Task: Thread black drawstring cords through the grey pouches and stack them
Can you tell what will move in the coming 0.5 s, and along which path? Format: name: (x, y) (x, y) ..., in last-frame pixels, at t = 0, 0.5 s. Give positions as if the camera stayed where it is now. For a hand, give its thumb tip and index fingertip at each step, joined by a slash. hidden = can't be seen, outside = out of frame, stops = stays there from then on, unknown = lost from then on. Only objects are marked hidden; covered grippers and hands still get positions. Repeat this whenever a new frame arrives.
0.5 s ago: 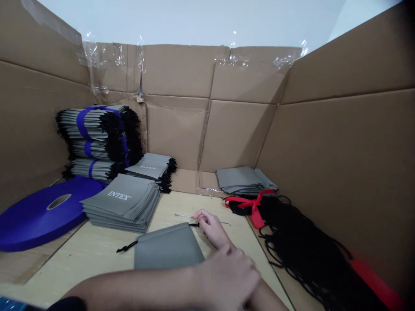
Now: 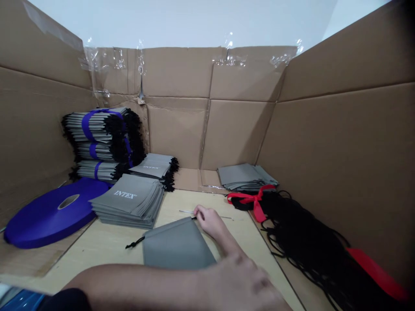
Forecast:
left hand: outside/(266, 298) (238, 265)/(234, 251)
right hand: (198, 213)/(192, 215) (192, 205)/(192, 205)

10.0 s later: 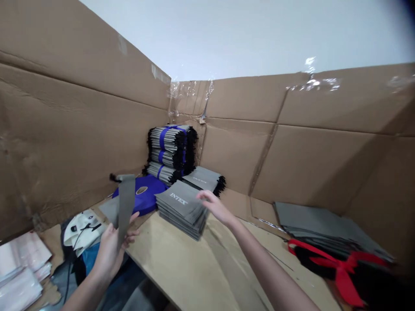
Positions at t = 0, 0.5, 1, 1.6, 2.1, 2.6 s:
grey INTEX pouch with black drawstring: (123, 207) (116, 211) (136, 197) (161, 207) (178, 212) (152, 215)
stack of unstrung grey INTEX pouches: (183, 206) (185, 215) (195, 224) (215, 239) (237, 253) (227, 254)
left hand: (134, 221)/(132, 213) (106, 218)/(105, 214) (130, 205)/(128, 202) (156, 217)/(152, 214) (175, 224)/(174, 222) (165, 189)/(167, 195)
right hand: (202, 204)/(196, 202) (163, 192)/(164, 189) (173, 198)/(175, 197) (196, 201)/(199, 200) (222, 209)/(226, 211) (233, 206)/(234, 210)

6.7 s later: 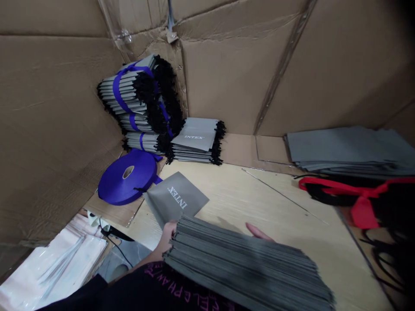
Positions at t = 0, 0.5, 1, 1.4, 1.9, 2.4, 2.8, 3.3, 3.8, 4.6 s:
stack of unstrung grey INTEX pouches: hidden hidden (234, 237) (234, 206) (235, 203) (238, 202) (237, 206) (236, 203) (236, 204) (236, 201)

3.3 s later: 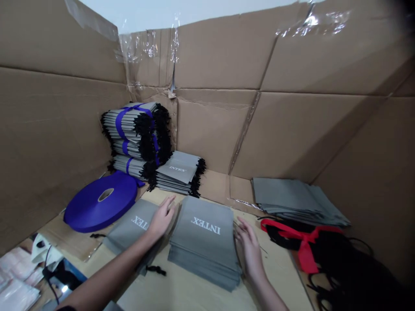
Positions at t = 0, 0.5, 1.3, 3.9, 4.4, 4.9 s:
left hand: (174, 206)/(176, 196) (183, 215)/(180, 200) (180, 209)/(185, 205) (172, 262)/(165, 250) (171, 261)/(164, 254) (179, 267)/(164, 260)
right hand: (240, 229)/(237, 220) (229, 231)/(230, 218) (229, 233)/(232, 222) (230, 296)/(240, 298) (233, 298)/(243, 290) (226, 292)/(233, 289)

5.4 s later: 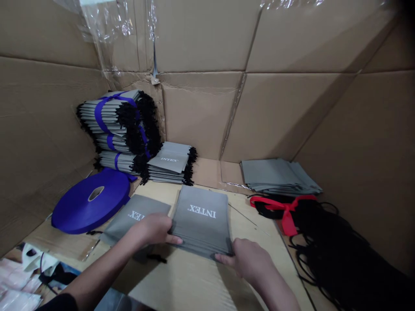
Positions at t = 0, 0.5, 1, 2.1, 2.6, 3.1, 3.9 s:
stack of unstrung grey INTEX pouches: (201, 221) (201, 220) (205, 209) (206, 206) stops
left hand: (181, 241)/(165, 237) (180, 240)/(164, 242) (187, 222)/(176, 223) unknown
right hand: (221, 254)/(233, 258) (219, 254)/(233, 267) (218, 233)/(232, 244) (275, 211)/(270, 214) (269, 212)/(269, 209) (269, 211)/(272, 215) (246, 236)/(242, 238)

